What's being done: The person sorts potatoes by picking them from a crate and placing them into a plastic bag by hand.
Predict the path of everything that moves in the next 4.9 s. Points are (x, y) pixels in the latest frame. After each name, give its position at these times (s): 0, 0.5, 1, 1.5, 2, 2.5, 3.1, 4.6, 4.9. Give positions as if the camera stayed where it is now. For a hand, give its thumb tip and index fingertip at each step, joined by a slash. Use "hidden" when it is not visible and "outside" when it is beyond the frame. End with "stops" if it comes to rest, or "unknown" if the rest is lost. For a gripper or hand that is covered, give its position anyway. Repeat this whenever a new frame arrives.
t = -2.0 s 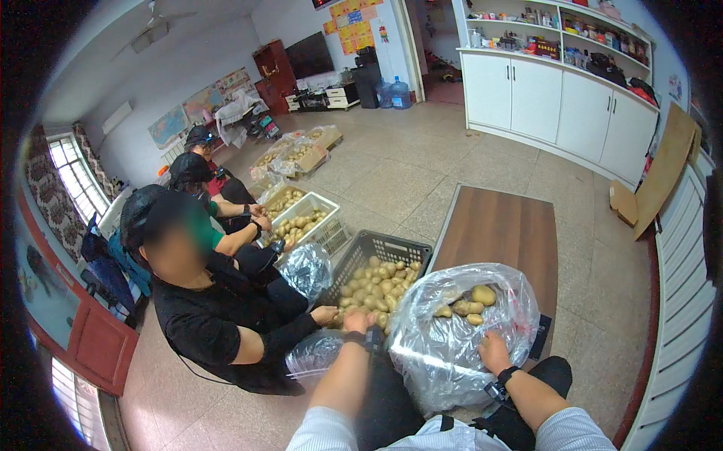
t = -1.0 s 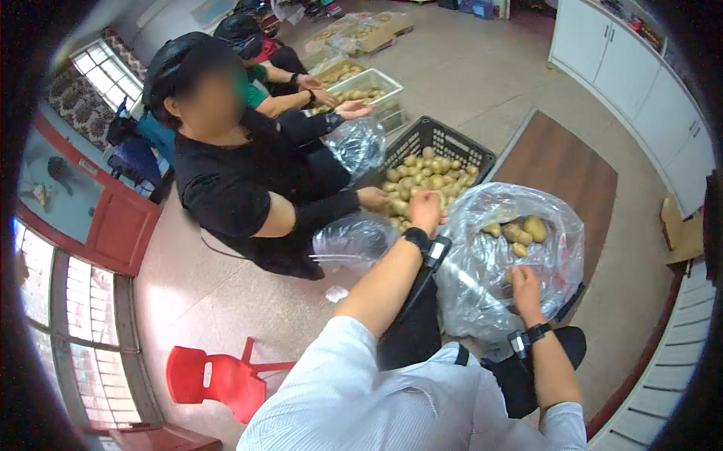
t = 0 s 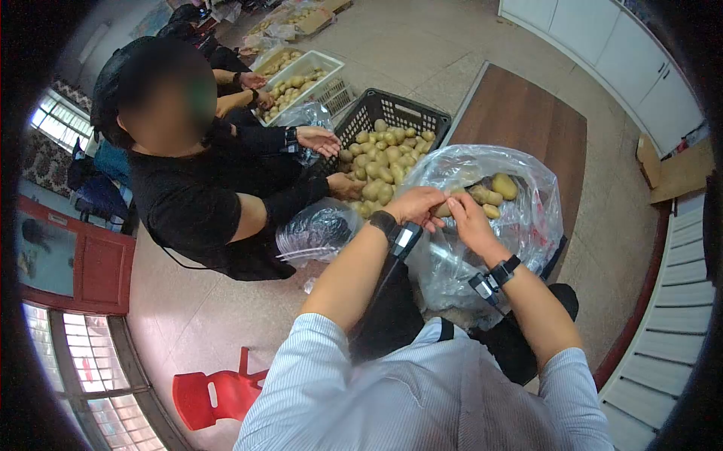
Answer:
small oval yellow potato: (443, 210) (400, 174) (372, 181) hidden hidden hidden hidden hidden hidden
small round yellow potato: (491, 211) (489, 210) (488, 216) (487, 231) (489, 231) (474, 237) (446, 201) (379, 183) hidden
long brownish potato: (486, 196) (486, 196) (486, 196) (486, 196) (486, 196) (486, 196) (486, 196) (478, 218) (475, 223)
left hand: (446, 192)/(448, 201) (394, 166)/(399, 167) (367, 170)/(371, 174) (376, 192)/(364, 194) (368, 175)/(371, 176) (418, 183)/(420, 186) (440, 189)/(441, 196) (373, 174)/(378, 174) (368, 177)/(372, 178)
right hand: (452, 202)/(450, 201) (489, 222)/(491, 208) (494, 227)/(491, 217) (493, 234)/(493, 229) (494, 240)/(492, 230) (476, 244)/(477, 232) (450, 204)/(447, 209) (488, 224)/(491, 214) (485, 235)/(488, 223)

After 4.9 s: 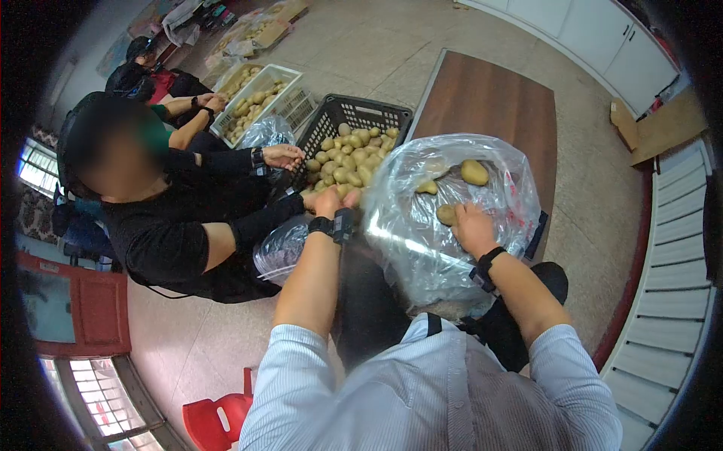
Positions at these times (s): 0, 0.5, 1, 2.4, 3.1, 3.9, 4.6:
long brownish potato: (448, 214) (450, 223) (447, 220) (376, 181) (339, 191) hidden hidden
large yellow potato: (473, 173) (473, 173) (473, 173) (473, 173) (473, 173) (470, 171) (464, 185)
left hand: (335, 184)/(339, 184) (337, 195)/(331, 194) (358, 174)/(361, 177) (361, 170)/(368, 174) (326, 184)/(331, 186) (373, 171)/(377, 173) (403, 186)/(404, 190)
right hand: (459, 225)/(461, 212) (456, 237)/(463, 225) (450, 227)/(460, 229) (432, 223)/(432, 230) (451, 220)/(453, 219) (473, 180)/(475, 162) (469, 196)/(466, 173)

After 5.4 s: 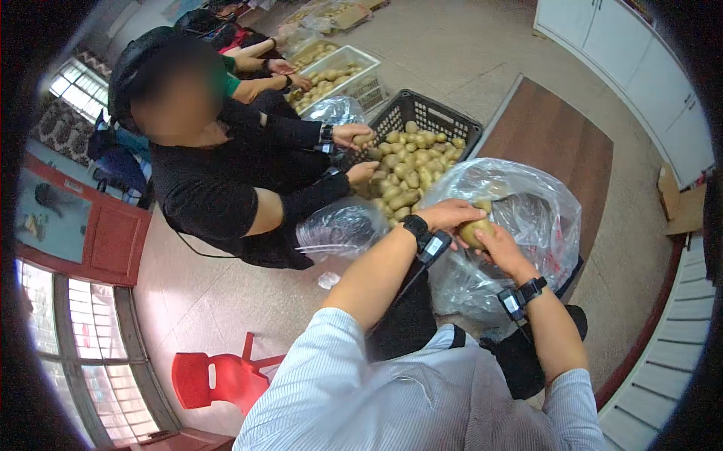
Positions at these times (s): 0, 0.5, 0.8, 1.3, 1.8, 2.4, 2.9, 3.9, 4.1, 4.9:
large yellow potato: (474, 232) (458, 207) (428, 181) (403, 186) (398, 184) hidden hidden hidden hidden hidden
pear-shaped yellow potato: (482, 206) (482, 206) (482, 206) (482, 206) (482, 206) (480, 203) (478, 208) (468, 220) (465, 217) (411, 179)
left hand: (484, 212)/(478, 222) (461, 190)/(457, 199) (421, 169)/(425, 175) (397, 174)/(398, 181) (395, 193)/(390, 191) (460, 204)/(459, 208) (463, 206)/(462, 209) (479, 204)/(473, 214) (475, 204)/(475, 213) (409, 177)/(408, 171)
right hand: (473, 233)/(470, 234) (480, 221)/(475, 233) (479, 243)/(478, 248) (482, 247)/(483, 251) (489, 241)/(491, 238) (489, 210)/(496, 195) (487, 213)/(490, 201) (476, 229)/(482, 221) (476, 225)/(481, 211) (507, 226)/(509, 210)

